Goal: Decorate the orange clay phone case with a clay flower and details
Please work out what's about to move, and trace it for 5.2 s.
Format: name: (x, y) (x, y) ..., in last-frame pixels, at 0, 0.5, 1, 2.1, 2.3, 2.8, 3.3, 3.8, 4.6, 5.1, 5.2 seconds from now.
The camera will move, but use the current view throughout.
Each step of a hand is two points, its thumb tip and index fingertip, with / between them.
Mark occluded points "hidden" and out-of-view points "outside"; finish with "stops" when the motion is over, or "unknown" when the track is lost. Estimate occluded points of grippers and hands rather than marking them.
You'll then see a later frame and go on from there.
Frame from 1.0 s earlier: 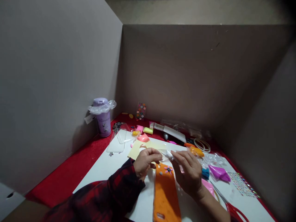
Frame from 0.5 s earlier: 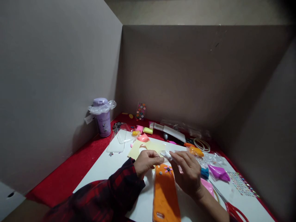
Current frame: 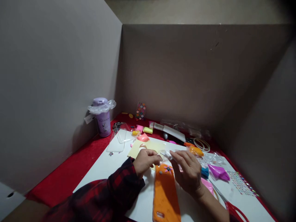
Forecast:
left hand: (161, 159)/(161, 161) (163, 159)/(160, 162) (156, 150)/(156, 153) (158, 156)/(161, 159) (159, 158)/(161, 160) (163, 159)/(161, 161) (162, 158)/(161, 162) (159, 161)/(162, 158) (160, 160)/(162, 161) (162, 157)/(164, 158) (165, 156)/(165, 155)

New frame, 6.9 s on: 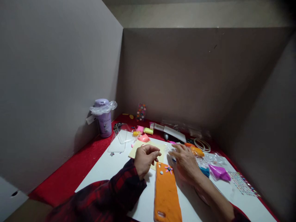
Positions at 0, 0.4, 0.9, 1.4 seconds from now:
small clear plastic bag of decorations: (171, 149) (177, 156) stops
tiny shiny gem decoration: (160, 151) (163, 155) (171, 171) (172, 174)
left hand: (161, 152)/(160, 151) (164, 156)/(163, 155) (174, 167)/(169, 172) (176, 169)/(170, 176)
right hand: (176, 155)/(170, 154) (181, 156)/(174, 151) (175, 177)/(174, 172) (178, 178)/(175, 178)

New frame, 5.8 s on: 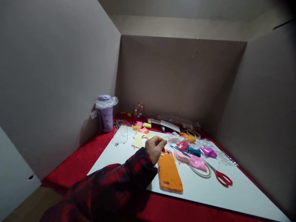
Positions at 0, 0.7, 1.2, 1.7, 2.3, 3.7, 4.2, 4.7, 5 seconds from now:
tiny shiny gem decoration: (166, 142) (163, 139) (164, 140) (166, 143) (167, 145) (170, 146) stops
left hand: (167, 140)/(165, 145) (164, 137)/(162, 140) (165, 140)/(164, 140) (168, 139)/(166, 145) (169, 141)/(167, 148) (170, 143)/(167, 148) (170, 144)/(167, 149) stops

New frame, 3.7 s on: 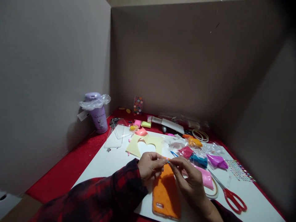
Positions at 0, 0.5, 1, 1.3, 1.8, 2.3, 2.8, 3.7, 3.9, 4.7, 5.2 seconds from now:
left hand: (169, 159)/(164, 162) (169, 160)/(164, 164) (170, 161)/(165, 165) (171, 162)/(165, 166) (169, 161)/(164, 165) (165, 161)/(166, 161) (171, 165)/(169, 165) (169, 161)/(165, 165) stops
right hand: (173, 168)/(171, 165) (170, 167)/(167, 164) (170, 168)/(167, 164) (170, 168)/(167, 164) (169, 168)/(167, 165) (170, 167)/(167, 169) (170, 166)/(168, 173) (171, 170)/(168, 169) (171, 171)/(169, 169) (171, 172)/(169, 170) (172, 172)/(168, 167)

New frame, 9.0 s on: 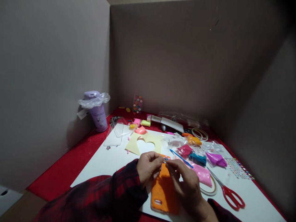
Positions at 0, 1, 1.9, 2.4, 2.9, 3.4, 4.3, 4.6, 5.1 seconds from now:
left hand: (166, 156)/(163, 162) (166, 157)/(162, 164) (166, 157)/(162, 164) (167, 157)/(162, 163) (166, 157)/(162, 162) (167, 158)/(162, 163) (166, 157)/(162, 164) (161, 149)/(158, 155) (158, 159)/(159, 161)
right hand: (172, 169)/(167, 166) (171, 170)/(167, 166) (171, 170)/(167, 166) (171, 169)/(167, 167) (171, 170)/(167, 164) (170, 170)/(166, 166) (171, 170)/(167, 166) (171, 169)/(168, 166) (166, 166)/(165, 167)

